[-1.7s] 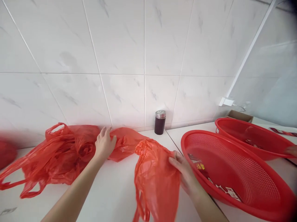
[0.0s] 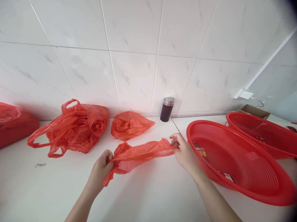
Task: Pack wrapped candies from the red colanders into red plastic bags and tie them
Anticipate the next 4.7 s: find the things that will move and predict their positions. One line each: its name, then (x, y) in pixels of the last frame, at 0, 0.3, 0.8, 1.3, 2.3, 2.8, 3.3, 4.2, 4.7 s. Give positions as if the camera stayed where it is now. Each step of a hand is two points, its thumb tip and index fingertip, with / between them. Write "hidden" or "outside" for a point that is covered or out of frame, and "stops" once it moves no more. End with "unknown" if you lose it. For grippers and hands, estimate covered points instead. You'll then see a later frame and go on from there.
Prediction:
red plastic bag: (139, 154) (143, 173) (139, 175) (136, 164) (146, 166) (160, 190) (165, 197) (151, 188) (148, 177)
red plastic colander: (239, 162) (239, 162) (239, 162) (239, 162) (231, 155) (203, 142) stops
red candy packet with yellow print: (202, 152) (202, 152) (202, 152) (202, 152) (202, 152) (184, 141) (185, 126) (161, 179) (159, 174)
left hand: (116, 164)/(109, 162) (119, 163)/(116, 165) (128, 174)/(127, 173) (140, 174)/(145, 167) (133, 172)/(124, 158) (132, 173)/(131, 165) (139, 188)/(140, 168) (123, 174)/(117, 198) (116, 173)/(121, 191)
right hand: (175, 150)/(169, 140) (171, 151)/(166, 137) (149, 175)/(145, 169) (155, 174)/(149, 159) (214, 176)/(209, 171) (180, 141)/(177, 129) (182, 126)/(178, 122) (166, 210)/(153, 171) (150, 194)/(150, 163)

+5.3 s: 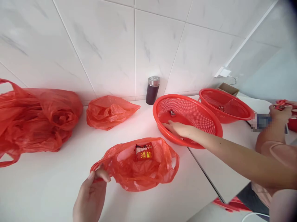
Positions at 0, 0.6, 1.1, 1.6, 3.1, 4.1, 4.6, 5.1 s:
red plastic bag: (139, 164) (140, 165) (136, 170) (133, 170) (130, 167) (132, 163) stops
dark red candy packet: hidden (153, 130) (122, 156) stops
red candy packet with white label: hidden (164, 144) (136, 149) (129, 171) stops
small dark wrapped candy: (172, 113) (172, 113) (172, 113) (172, 113) (172, 113) (172, 113) (169, 112) (165, 111)
left hand: (94, 172)/(105, 182) (91, 172)/(106, 174) (90, 171)/(105, 172) (85, 171)/(99, 172) (82, 173)/(96, 173) (82, 173)/(96, 174) (91, 170)/(99, 168) (91, 168)/(100, 168)
right hand: (167, 129)/(166, 126) (153, 138)/(147, 132) (133, 152)/(123, 141) (135, 156)/(121, 153) (135, 153)/(124, 151) (152, 136)/(148, 132) unknown

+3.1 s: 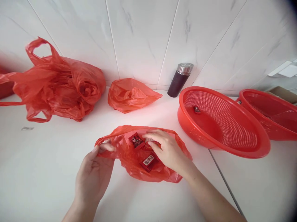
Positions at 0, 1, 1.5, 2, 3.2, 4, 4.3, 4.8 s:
red plastic bag: (145, 155) (147, 151) (146, 150) (147, 151) (149, 150) (145, 151) (145, 151) (147, 150)
small dark wrapped candy: (196, 110) (196, 110) (195, 107) (193, 105) (154, 153) stops
red and white heart-print candy packet: (212, 127) (212, 127) (212, 127) (212, 127) hidden (155, 141) (154, 143) (139, 143)
left hand: (98, 146)/(111, 150) (98, 146)/(110, 151) (105, 145)/(112, 146) (107, 144)/(115, 146) (106, 146)/(119, 148) (104, 146)/(118, 147) stops
right hand: (152, 142)/(141, 136) (183, 126)/(176, 120) unknown

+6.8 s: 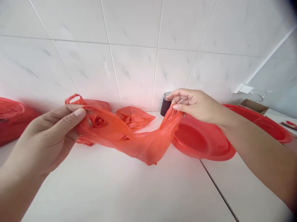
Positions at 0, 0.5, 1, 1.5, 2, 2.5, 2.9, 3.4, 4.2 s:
red plastic bag: (142, 142) (129, 145) (126, 152) (130, 149) (135, 145) (133, 154) (132, 153) (134, 155) (138, 149)
left hand: (81, 110)/(88, 115) (90, 102)/(102, 110) (143, 131)/(138, 129) (135, 117)/(129, 132) (129, 136)/(133, 136) (129, 138)/(136, 128) (113, 145)/(119, 147) (123, 149)/(128, 144) (123, 147)/(132, 143)
right hand: (175, 104)/(169, 98) (164, 98)/(156, 91) (127, 106)/(112, 102) (141, 116)/(141, 116) (138, 119)/(132, 117) (147, 124)/(145, 126) (156, 124)/(156, 125) (141, 138)/(142, 142) (148, 138)/(149, 137)

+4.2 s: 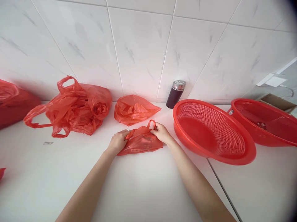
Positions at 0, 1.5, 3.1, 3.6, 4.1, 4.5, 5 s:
red plastic bag: (140, 142) (139, 145) (111, 153) outside outside stops
small bundle of red plastic bags: (134, 110) (134, 110) (134, 110) (134, 110) (134, 110) (134, 110) (140, 121)
left hand: (124, 140)/(134, 135) (136, 136)/(138, 131) (115, 141)/(114, 140) outside/(1, 169) (43, 157)/(45, 149) (127, 127)/(125, 122) (123, 128)/(125, 126)
right hand: (151, 131)/(153, 130) (146, 129)/(151, 133) (157, 123)/(155, 124) (155, 125)/(154, 126) (148, 129)/(147, 129) (140, 128)/(136, 119) (144, 127)/(141, 124)

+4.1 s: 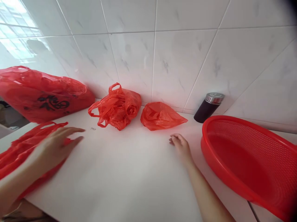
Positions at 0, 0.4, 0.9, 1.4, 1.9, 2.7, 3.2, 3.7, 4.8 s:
small bundle of red plastic bags: (161, 117) (161, 117) (164, 127) (156, 127) (161, 126) (160, 113) stops
red plastic bag: hidden hidden hidden hidden (214, 118) (226, 125) (169, 162) (158, 162) (167, 171)
left hand: (93, 137)/(95, 131) (151, 130)/(150, 125) (147, 130)/(149, 129) (143, 126)/(144, 125) (140, 120)/(141, 120) (150, 111)/(140, 103) (163, 151)/(161, 155) (145, 140)/(146, 144) (164, 192)/(164, 189)
right hand: (172, 137)/(170, 137) (162, 134)/(161, 125) (167, 134)/(165, 131) (167, 127)/(166, 127) (238, 130)/(231, 128) (216, 130)/(206, 128) unknown

